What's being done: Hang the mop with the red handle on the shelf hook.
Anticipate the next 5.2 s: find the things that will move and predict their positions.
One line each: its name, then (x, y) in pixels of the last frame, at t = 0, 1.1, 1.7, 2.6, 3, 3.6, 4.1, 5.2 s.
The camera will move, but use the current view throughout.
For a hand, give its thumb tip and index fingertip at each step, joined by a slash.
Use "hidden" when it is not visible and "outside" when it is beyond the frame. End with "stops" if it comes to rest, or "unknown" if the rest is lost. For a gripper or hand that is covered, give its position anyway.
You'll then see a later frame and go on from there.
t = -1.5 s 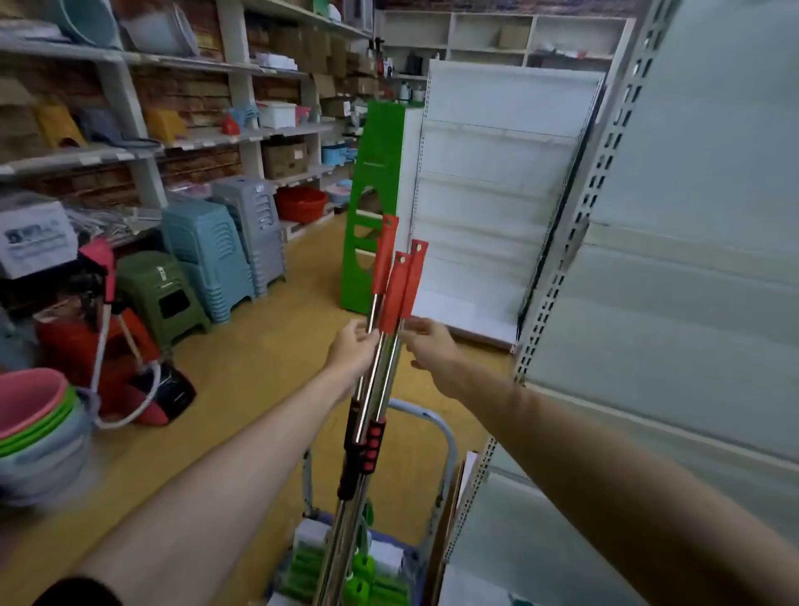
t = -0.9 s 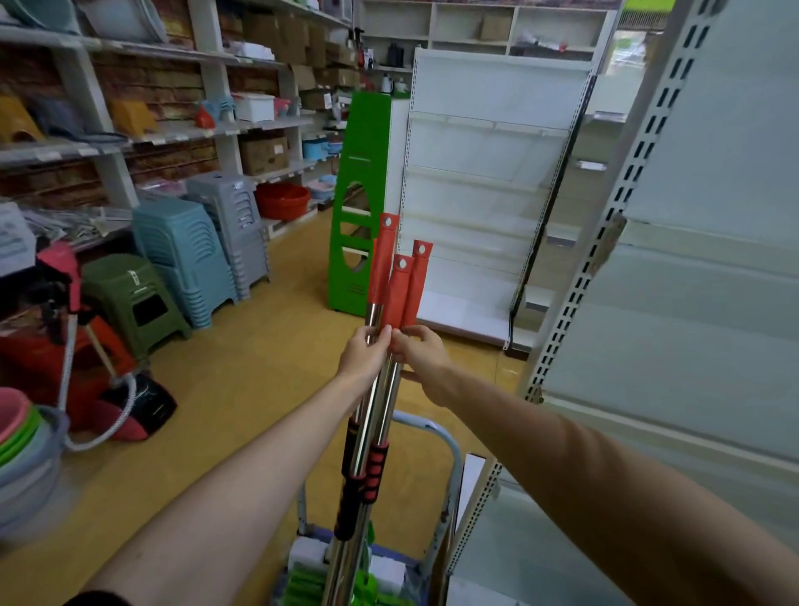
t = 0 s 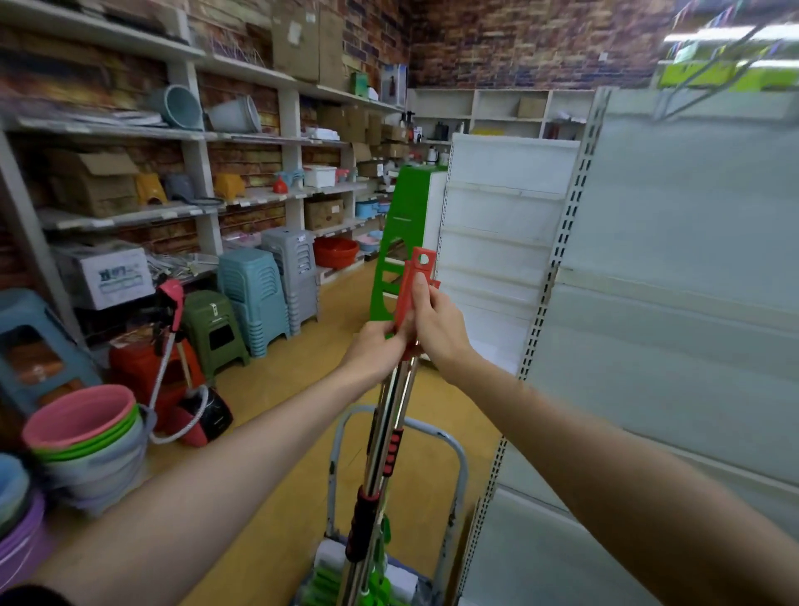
red-handled mop with dark grip: (362, 525) outside outside outside outside outside outside outside

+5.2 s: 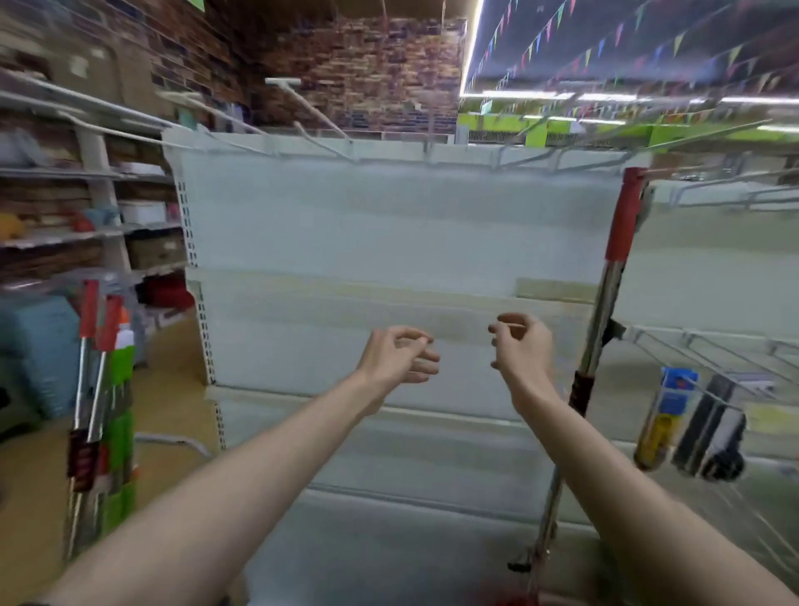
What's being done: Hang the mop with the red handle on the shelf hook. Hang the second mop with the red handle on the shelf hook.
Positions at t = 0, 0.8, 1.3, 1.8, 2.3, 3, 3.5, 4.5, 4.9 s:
red-handled mop with striped grip: (86, 466) (86, 466) (75, 468) (70, 474) outside (12, 586) (332, 579) (651, 529) (655, 508)
left hand: (422, 341)/(431, 344) outside (62, 375)/(69, 376) (83, 338)/(95, 361) outside outside/(43, 364) (359, 330)/(367, 370) (717, 270)/(719, 301) (710, 265)/(714, 288)
right hand: (497, 326)/(492, 322) (88, 390)/(82, 395) (94, 345)/(113, 342) (81, 325)/(86, 337) outside outside (348, 295)/(342, 318) (740, 202)/(702, 240) (735, 198)/(704, 230)

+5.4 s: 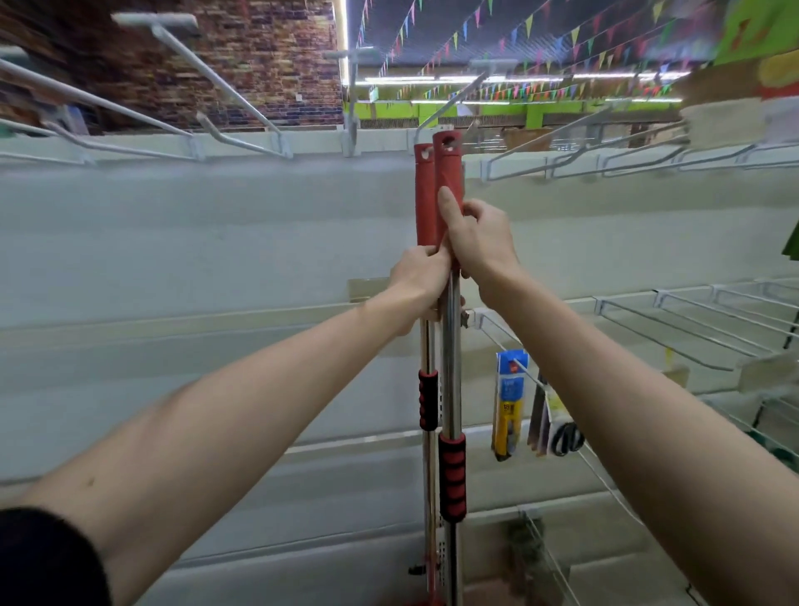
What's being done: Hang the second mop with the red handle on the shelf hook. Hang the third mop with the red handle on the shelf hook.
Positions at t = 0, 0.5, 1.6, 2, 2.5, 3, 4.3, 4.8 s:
red-handled mop with striped grip: (453, 477) (442, 427) (430, 415) stops
left hand: (450, 237)/(461, 271) (442, 230)/(449, 262) (369, 310)/(373, 323) (40, 387)/(18, 419) outside outside outside outside
right hand: (435, 185)/(437, 223) (429, 189)/(438, 222) (397, 267)/(394, 280) (75, 324)/(63, 373) outside outside outside outside

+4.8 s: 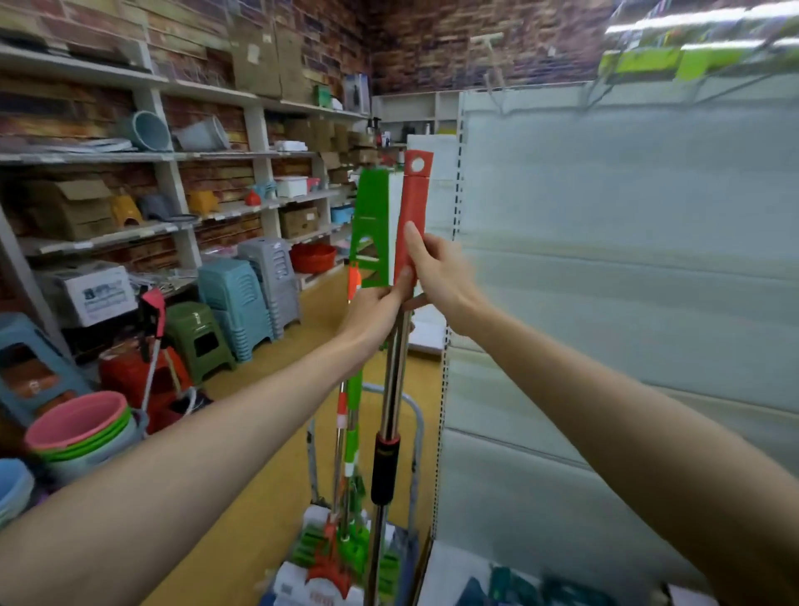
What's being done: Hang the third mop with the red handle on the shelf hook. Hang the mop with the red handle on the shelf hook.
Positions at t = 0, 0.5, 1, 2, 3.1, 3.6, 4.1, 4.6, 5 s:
red-handled mop with black grip: (385, 470) (706, 572) outside outside outside outside stops
left hand: (410, 262)/(422, 297) (786, 309)/(791, 363) outside outside outside outside outside (380, 352)/(393, 357) (324, 353)/(330, 352)
right hand: (404, 226)/(392, 257) outside outside outside outside outside outside (471, 338)/(469, 345) (378, 326)/(376, 326)

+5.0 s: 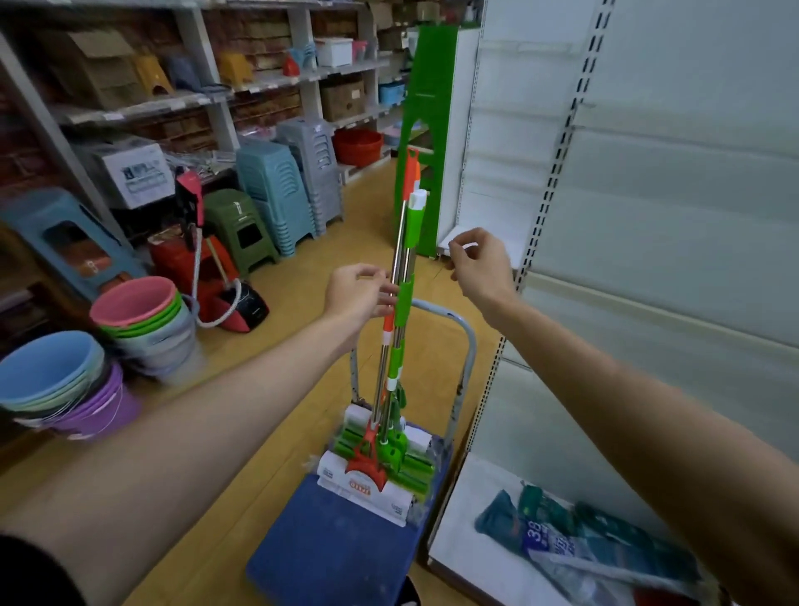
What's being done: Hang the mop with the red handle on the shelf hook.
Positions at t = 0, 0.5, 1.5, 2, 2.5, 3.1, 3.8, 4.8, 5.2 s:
mop with bright orange-red handle: (388, 327) (388, 327) (372, 354) (419, 416) (656, 523) outside outside outside outside
left hand: (380, 273)/(387, 272) (386, 217)/(386, 218) (384, 216)/(393, 219) (491, 191)/(504, 205) outside outside unknown
right hand: (457, 242)/(453, 242) (414, 171)/(422, 156) (371, 177)/(377, 187) (486, 105)/(482, 117) outside unknown

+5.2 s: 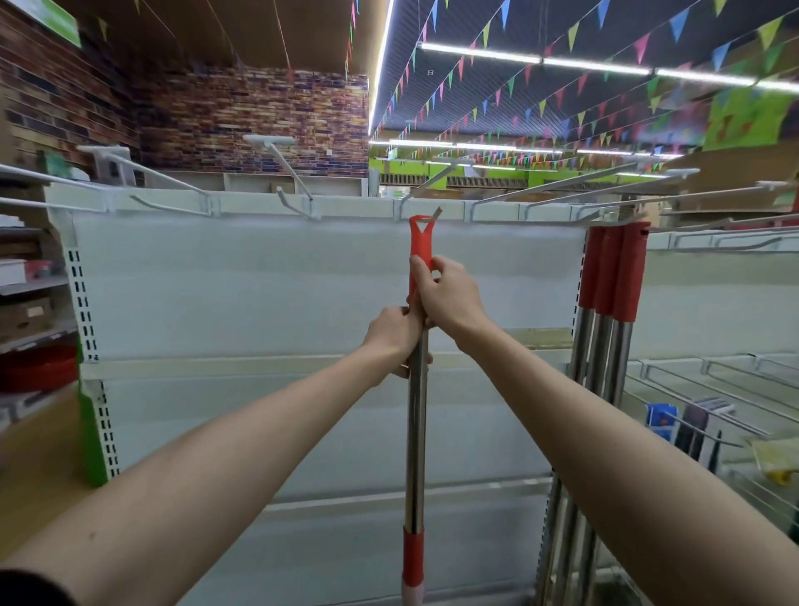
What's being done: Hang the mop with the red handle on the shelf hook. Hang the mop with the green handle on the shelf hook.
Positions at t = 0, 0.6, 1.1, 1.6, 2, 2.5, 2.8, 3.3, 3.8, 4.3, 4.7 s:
mop with bright orange-red handle: (413, 558) (396, 488) (397, 483) stops
left hand: (420, 304)/(428, 331) (402, 293)/(414, 310) (399, 316)/(408, 324) (353, 369)/(370, 370) (61, 442)/(72, 454) outside outside outside outside outside outside
right hand: (408, 253)/(408, 270) (400, 250)/(397, 266) (410, 299)/(420, 293) (367, 336)/(361, 337) (93, 395)/(91, 404) outside outside outside outside outside outside

